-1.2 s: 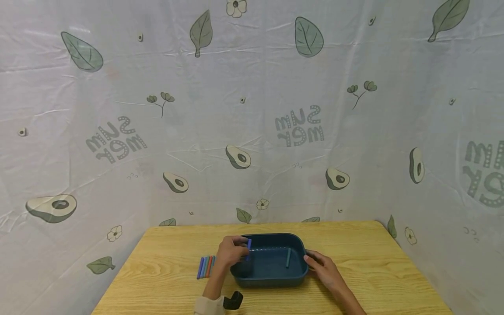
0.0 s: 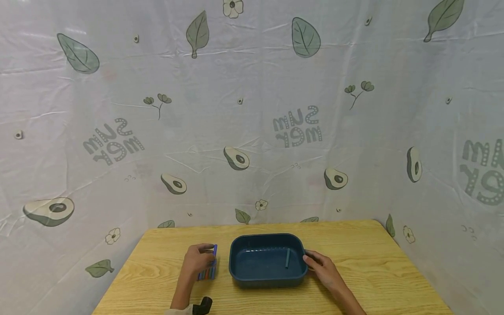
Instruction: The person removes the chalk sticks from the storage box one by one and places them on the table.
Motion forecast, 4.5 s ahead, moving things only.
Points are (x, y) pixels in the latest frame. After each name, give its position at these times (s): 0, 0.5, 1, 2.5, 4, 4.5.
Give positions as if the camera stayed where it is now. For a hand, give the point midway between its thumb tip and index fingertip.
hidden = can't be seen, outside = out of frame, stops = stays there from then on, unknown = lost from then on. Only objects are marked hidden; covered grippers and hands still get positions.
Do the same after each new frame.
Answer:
dark blue chalk stick: (214, 254) (201, 261) (196, 267) stops
left hand: (219, 251) (205, 257) (200, 263) (211, 253) (265, 238) (281, 242)

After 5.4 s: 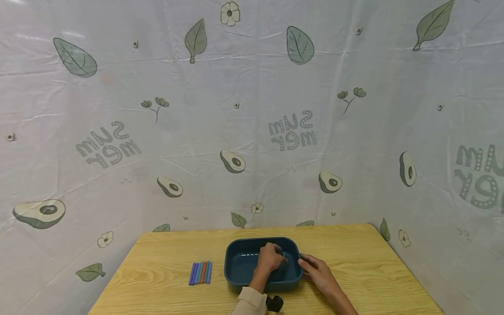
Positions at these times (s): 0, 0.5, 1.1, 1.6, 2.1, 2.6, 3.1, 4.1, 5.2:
light teal chalk stick: (282, 261) (282, 260) (282, 259) (276, 254) (268, 251) (253, 249) (243, 248) (217, 253) (192, 266)
left hand: (289, 255) (289, 256) (287, 256) (282, 253) (272, 249) (258, 247) (248, 245) (222, 251) (195, 264)

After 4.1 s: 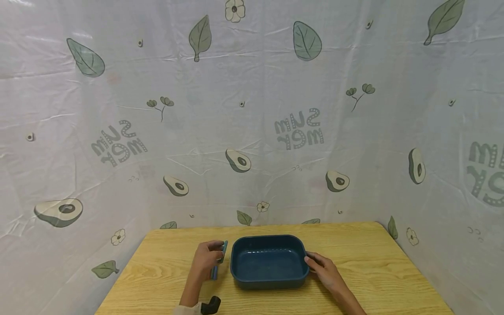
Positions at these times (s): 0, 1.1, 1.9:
light teal chalk stick: (224, 251) (199, 263) (194, 269)
left hand: (228, 249) (201, 261) (201, 266)

